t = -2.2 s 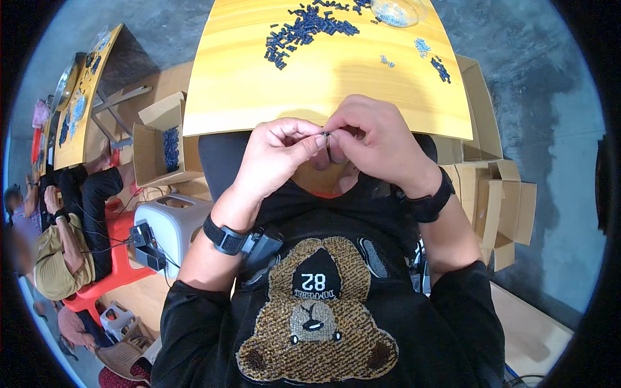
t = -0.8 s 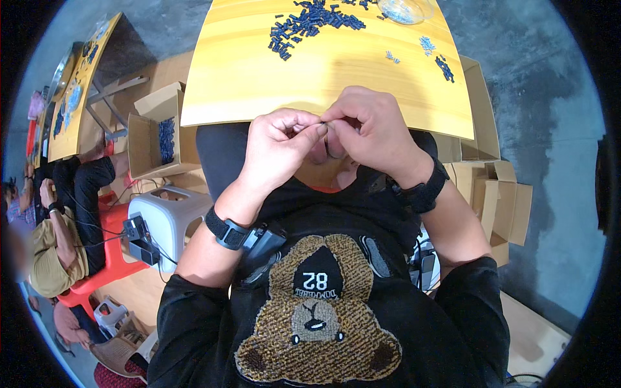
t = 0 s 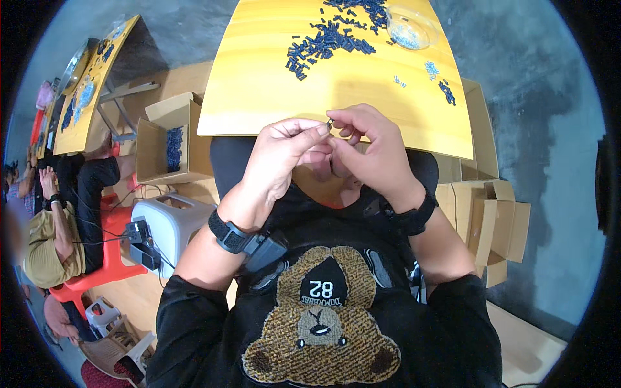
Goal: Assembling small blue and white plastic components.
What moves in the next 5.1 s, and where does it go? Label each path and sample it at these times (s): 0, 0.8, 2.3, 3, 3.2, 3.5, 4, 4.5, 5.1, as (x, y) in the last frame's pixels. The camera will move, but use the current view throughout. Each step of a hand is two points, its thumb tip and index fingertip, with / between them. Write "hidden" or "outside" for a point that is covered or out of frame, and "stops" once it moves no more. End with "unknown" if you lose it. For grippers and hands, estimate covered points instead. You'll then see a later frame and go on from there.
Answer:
dark blue plastic tube assembly: (330, 123) (340, 136) hidden hidden hidden hidden hidden hidden hidden
left hand: (321, 127)/(327, 129) (332, 139)/(339, 139) (341, 142)/(345, 144) (340, 138)/(344, 139) (328, 145)/(334, 148) (220, 147)/(228, 149) (180, 89)/(192, 82) (292, 98)/(298, 90) (295, 104)/(299, 96)
right hand: (337, 139)/(335, 119) (342, 153)/(344, 130) (344, 156)/(351, 157) (345, 153)/(353, 153) (344, 159)/(352, 155) (370, 161)/(377, 160) (359, 172)/(364, 171) (368, 152)/(373, 150) (357, 64)/(360, 63)

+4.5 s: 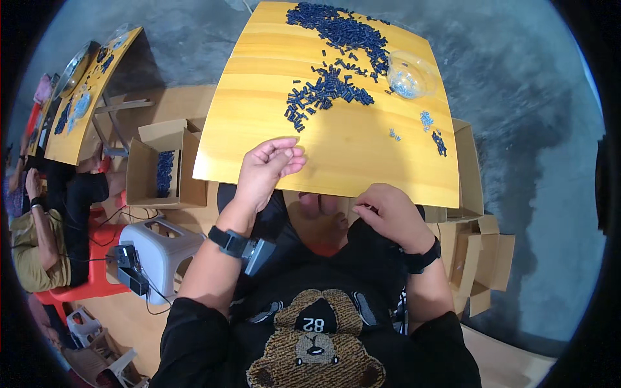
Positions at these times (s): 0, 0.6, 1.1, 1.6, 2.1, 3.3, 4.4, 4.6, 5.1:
dark blue plastic tube: hidden hidden (350, 105) (349, 109) (329, 140) (328, 179) (327, 195) (327, 196) (335, 192)
left hand: (289, 151)/(295, 142) (291, 157)/(296, 147) (294, 158)/(300, 149) (294, 157)/(300, 150) (307, 153)/(310, 146) (320, 184)/(324, 173) (332, 204)/(328, 172) (331, 205)/(328, 174) (331, 197)/(335, 193)
right hand: (360, 209)/(364, 206) (355, 119)/(358, 117) (356, 109)/(358, 103) (354, 110)/(354, 109) (334, 145)/(335, 141) (338, 188)/(335, 177) (334, 208)/(336, 195) stops

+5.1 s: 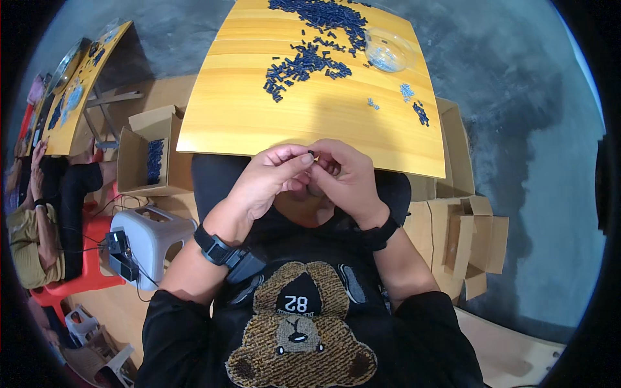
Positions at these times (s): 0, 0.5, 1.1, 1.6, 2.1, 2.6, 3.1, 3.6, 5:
dark blue plastic tube: (311, 153) (306, 139) (283, 115) (281, 112) (280, 114) (281, 114) (288, 125) (312, 159) (308, 161)
tiny pale blue plastic insert: hidden hidden hidden hidden hidden hidden (368, 131) (317, 157) (312, 162)
left hand: (308, 158)/(313, 155) (298, 138)/(303, 141) (281, 119)/(282, 118) (282, 116)/(282, 116) (281, 117)/(281, 118) (280, 118)/(281, 118) (285, 130)/(286, 128) (309, 168)/(314, 160) (307, 171)/(309, 160)
right hand: (314, 168)/(313, 152) (327, 150)/(328, 136) (378, 107)/(380, 110) (375, 113)/(377, 114) (349, 99)/(347, 100) (359, 123)/(360, 125) (371, 139)/(370, 134) (327, 155)/(321, 152) (321, 162)/(317, 156)

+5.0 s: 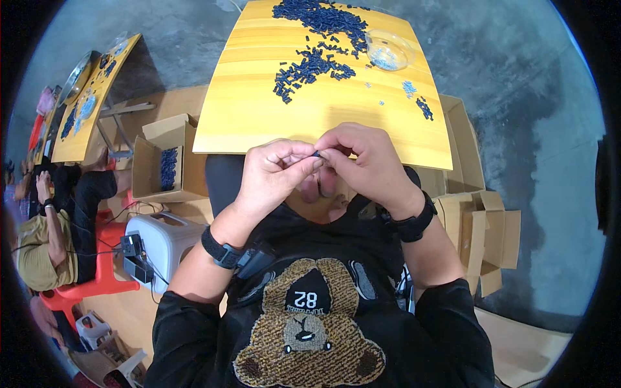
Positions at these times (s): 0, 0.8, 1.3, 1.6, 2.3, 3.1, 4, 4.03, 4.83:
dark blue plastic tube: (316, 153) (309, 148) (305, 149) (303, 150) (317, 152) (288, 122) stops
left hand: (316, 163)/(318, 153) (309, 153)/(311, 149) (300, 152)/(306, 153) (296, 147)/(304, 149) (308, 151)/(313, 150) (281, 124)/(286, 125) stops
right hand: (329, 153)/(325, 147) (321, 153)/(313, 145) (309, 164)/(308, 148) (309, 159)/(309, 143) (317, 158)/(318, 150) (348, 85)/(347, 85) (346, 80)/(346, 83) (346, 80)/(346, 82) (356, 88)/(355, 87)

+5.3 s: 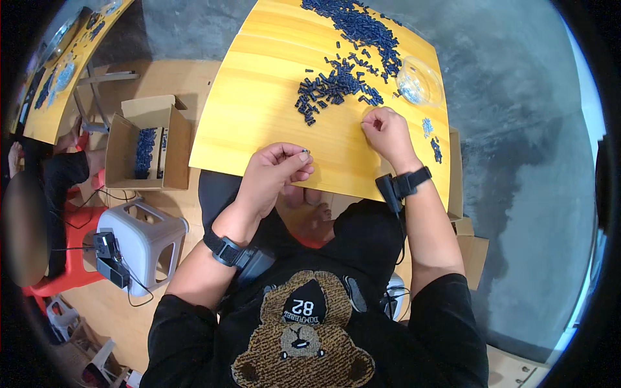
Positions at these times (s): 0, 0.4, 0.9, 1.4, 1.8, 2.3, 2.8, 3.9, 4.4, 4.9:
dark blue plastic tube: (306, 152) (331, 183) (343, 208) (348, 220) (349, 223) (350, 223) (355, 225) (346, 191) (350, 202) (359, 201)
small dark blue plastic pin: (369, 137) (369, 162) (366, 205) (357, 219) (358, 227) (353, 223) hidden hidden hidden hidden
left hand: (303, 155)/(305, 154) (327, 187)/(329, 183) (340, 210)/(344, 206) (343, 222)/(347, 218) (345, 225)/(347, 223) (343, 221)/(346, 220) (346, 222)/(350, 214) (339, 193)/(346, 191) (338, 190)/(350, 195) (354, 205)/(359, 202)
right hand: (369, 124)/(369, 123) (353, 179)/(351, 176) (376, 207)/(371, 198) (363, 222)/(359, 213) (364, 229)/(363, 221) (368, 225)/(365, 220) (369, 227)/(368, 223) (345, 208)/(353, 183) (351, 213)/(361, 194) (358, 215)/(367, 194)

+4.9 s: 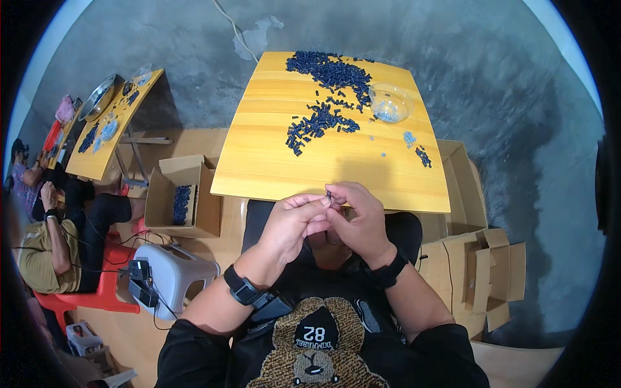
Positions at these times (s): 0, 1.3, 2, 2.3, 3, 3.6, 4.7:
left hand: (324, 199)/(332, 199) (324, 210)/(331, 211) (326, 210)/(331, 210) (328, 207)/(334, 206) (225, 216)/(230, 217) (237, 155)/(246, 150) unknown
right hand: (332, 209)/(331, 188) (330, 218)/(338, 212) (331, 217)/(338, 215) (332, 214)/(338, 212) (336, 210)/(340, 208) (327, 212)/(333, 210) (345, 132)/(346, 127)

